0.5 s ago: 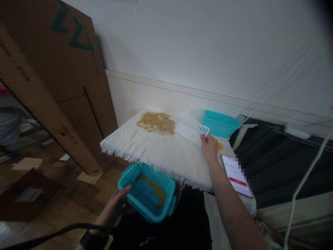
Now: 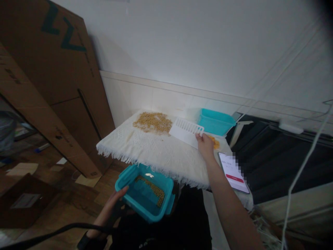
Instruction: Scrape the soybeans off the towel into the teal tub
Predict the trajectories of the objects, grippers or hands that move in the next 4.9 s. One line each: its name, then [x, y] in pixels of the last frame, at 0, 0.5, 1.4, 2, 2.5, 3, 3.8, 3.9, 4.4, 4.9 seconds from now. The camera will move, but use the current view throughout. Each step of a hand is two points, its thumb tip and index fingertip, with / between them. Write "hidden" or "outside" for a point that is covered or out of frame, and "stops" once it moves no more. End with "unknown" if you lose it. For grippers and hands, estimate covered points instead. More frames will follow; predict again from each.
white slotted plastic scraper: [186, 131] [187, 133] [186, 132] [186, 132] [184, 133] [181, 134] [178, 133] [178, 133] [172, 135] [168, 139]
right hand: [196, 133]/[199, 141] [197, 132]/[197, 139] [196, 133]/[197, 141] [196, 133]/[196, 140] [194, 133]/[195, 140] [191, 134]/[196, 142] [188, 134]/[194, 142] [188, 134]/[194, 142] [182, 137]/[186, 143] [178, 139]/[182, 145]

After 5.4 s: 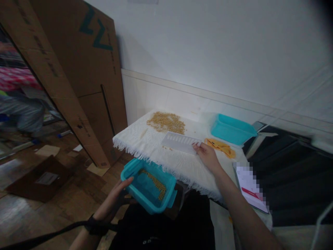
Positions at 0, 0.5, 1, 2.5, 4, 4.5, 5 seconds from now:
teal plastic tub with latches: [149, 185] [148, 183] [146, 181] [151, 193] [155, 193] stops
white slotted plastic scraper: [180, 142] [185, 152] [174, 148] [198, 131] [202, 137] [201, 140] [201, 140]
left hand: [134, 175]/[136, 172] [133, 174]/[135, 171] [131, 171]/[134, 169] [132, 182]/[137, 180] [139, 180]/[141, 177] unknown
right hand: [192, 144]/[193, 149] [192, 164]/[192, 173] [180, 159]/[179, 164] [206, 133]/[207, 143] [212, 140]/[212, 149] [213, 142]/[212, 152] [212, 143]/[211, 151]

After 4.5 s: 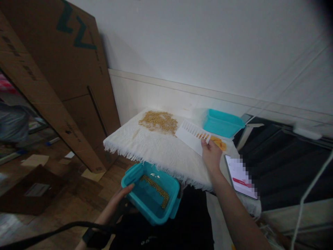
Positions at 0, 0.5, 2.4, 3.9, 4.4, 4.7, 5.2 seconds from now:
teal plastic tub with latches: [151, 193] [151, 193] [148, 190] [147, 189] stops
white slotted plastic scraper: [193, 136] [192, 136] [182, 138] [175, 135] [174, 148] [183, 148] [179, 145]
right hand: [204, 138]/[204, 148] [203, 138]/[203, 146] [193, 140]/[194, 146] [186, 144]/[184, 146] [180, 155]/[181, 166] [190, 156]/[190, 169] [184, 154]/[185, 165]

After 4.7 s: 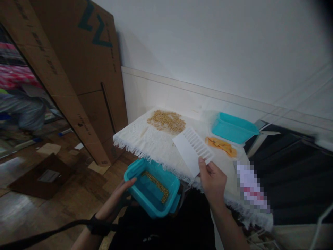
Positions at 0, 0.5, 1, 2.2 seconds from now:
white slotted plastic scraper: [192, 149] [187, 146] [180, 145] [175, 157]
right hand: [199, 158]/[198, 171] [193, 155]/[192, 166] [187, 154]/[185, 161] [188, 163]/[184, 163]

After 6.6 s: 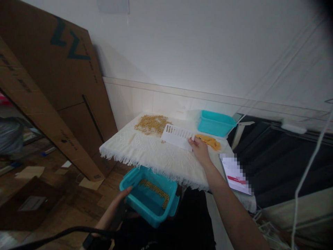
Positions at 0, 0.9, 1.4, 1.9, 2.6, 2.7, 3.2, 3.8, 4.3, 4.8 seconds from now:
teal plastic tub with latches: [149, 196] hidden hidden hidden [144, 189] [144, 189] [144, 191] [145, 194] [147, 198] [148, 199]
white slotted plastic scraper: [177, 136] [173, 140] [169, 143] [167, 150] [166, 157] [165, 159] [171, 149] [169, 132] [157, 132] [173, 131]
soybeans: [152, 125] [152, 125] [152, 125] [149, 127] [145, 128] [145, 129] [142, 125] stops
right hand: [188, 138]/[192, 146] [183, 141]/[189, 149] [180, 143]/[185, 151] [178, 151]/[180, 156] [178, 160]/[177, 163] [178, 162]/[177, 167] [183, 151]/[182, 154] [178, 134]/[181, 141] [164, 133]/[167, 139] [179, 130]/[182, 137]

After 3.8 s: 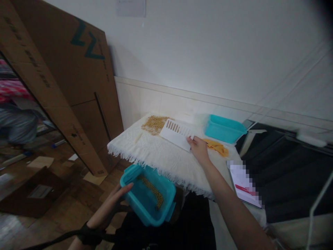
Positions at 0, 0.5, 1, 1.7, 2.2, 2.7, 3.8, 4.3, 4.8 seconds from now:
white slotted plastic scraper: [177, 134] [164, 133] [180, 133] [184, 133] [182, 134] [179, 135] [179, 136] [178, 137] [176, 141]
soybeans: [155, 125] [155, 125] [155, 125] [163, 127] [163, 127] [162, 126] [161, 127] stops
right hand: [186, 137]/[188, 144] [172, 135]/[174, 141] [187, 132]/[189, 140] [193, 133]/[193, 140] [190, 133]/[193, 142] [188, 134]/[193, 143] [188, 136]/[192, 143] [188, 138]/[190, 144] [186, 142]/[189, 148]

